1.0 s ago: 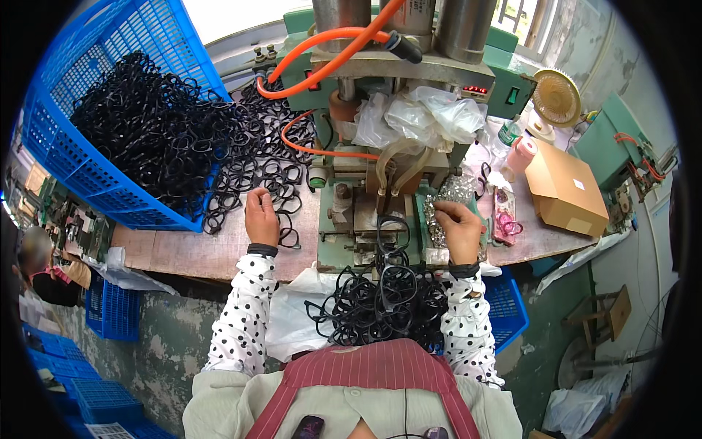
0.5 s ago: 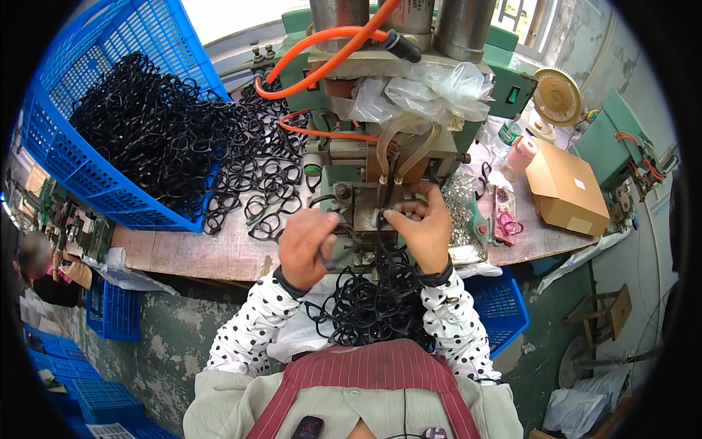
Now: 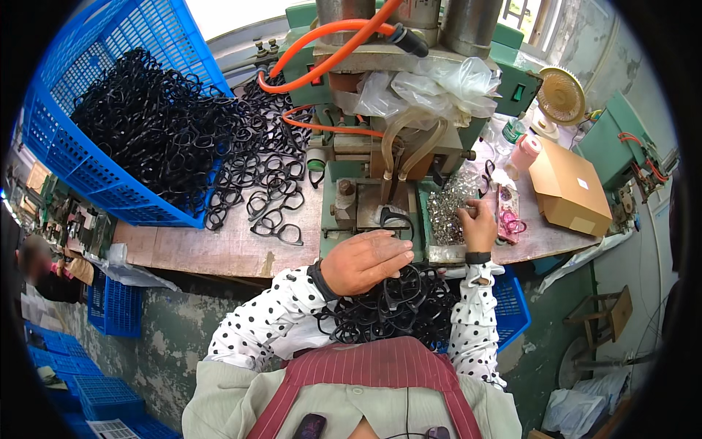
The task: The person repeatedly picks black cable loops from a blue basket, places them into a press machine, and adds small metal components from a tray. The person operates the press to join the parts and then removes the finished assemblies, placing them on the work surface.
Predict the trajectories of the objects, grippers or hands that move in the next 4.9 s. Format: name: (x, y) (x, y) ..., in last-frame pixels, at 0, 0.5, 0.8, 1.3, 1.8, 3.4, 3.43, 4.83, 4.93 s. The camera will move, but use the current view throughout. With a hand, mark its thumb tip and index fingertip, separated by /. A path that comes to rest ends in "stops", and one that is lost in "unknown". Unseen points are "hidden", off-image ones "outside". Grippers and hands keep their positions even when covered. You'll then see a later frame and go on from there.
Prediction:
black eyeglass frame: (275, 202) (275, 202) (275, 202) (275, 202) (273, 199) (399, 236) (399, 236) hidden hidden
black eyeglass frame: (276, 230) (276, 230) (276, 230) (275, 237) (306, 212) (301, 224) (302, 224) (326, 162) (327, 165)
small metal hinge: hidden hidden hidden (452, 213) (401, 211) hidden hidden hidden hidden
left hand: (395, 272)/(410, 255) (393, 275)/(407, 255) (291, 234)/(280, 230) (276, 220)/(268, 225) (272, 202)/(266, 192) (290, 255)/(294, 245) (291, 254)/(294, 245) (325, 172)/(324, 164) (324, 175)/(323, 167)
right hand: (456, 210)/(466, 201) (450, 221)/(453, 218) (465, 215)/(467, 214) (453, 213)/(453, 209) (403, 216)/(414, 196) (462, 217)/(463, 214) (461, 217)/(462, 214) (430, 208)/(428, 199) (422, 208)/(423, 199)

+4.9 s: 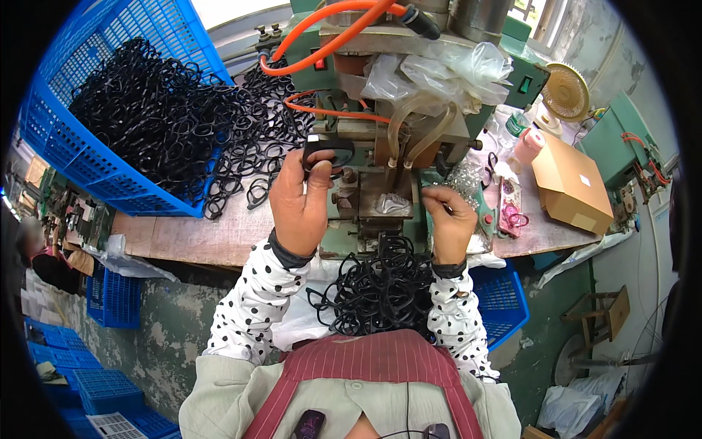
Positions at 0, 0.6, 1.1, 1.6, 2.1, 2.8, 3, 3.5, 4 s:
black eyeglass frame: (328, 153) (328, 157) (399, 220) (403, 220) (401, 229) (401, 229) (401, 229) hidden hidden
black eyeglass frame: hidden hidden hidden hidden hidden (287, 183) (286, 181) (329, 152) (399, 219)
black eyeglass frame: (263, 190) (263, 190) (263, 190) (263, 190) (258, 181) (277, 226) stops
small metal hinge: (423, 192) (385, 200) hidden hidden hidden hidden hidden hidden hidden
small metal hinge: hidden hidden hidden hidden hidden (442, 199) (417, 202) (386, 203) hidden
left hand: (325, 163)/(325, 155) (324, 165)/(323, 160) (394, 259)/(417, 246) (397, 269)/(419, 251) (284, 186)/(267, 158) (274, 200)/(273, 187) (278, 188)/(277, 177) (328, 165)/(332, 152) (391, 259)/(415, 245)
right hand: (425, 198)/(426, 189) (391, 197)/(415, 174) (464, 197)/(475, 185) (463, 211)/(467, 211) (472, 210)/(473, 208) (445, 206)/(446, 199) (422, 211)/(418, 200) (391, 197)/(415, 176) (461, 200)/(472, 192)

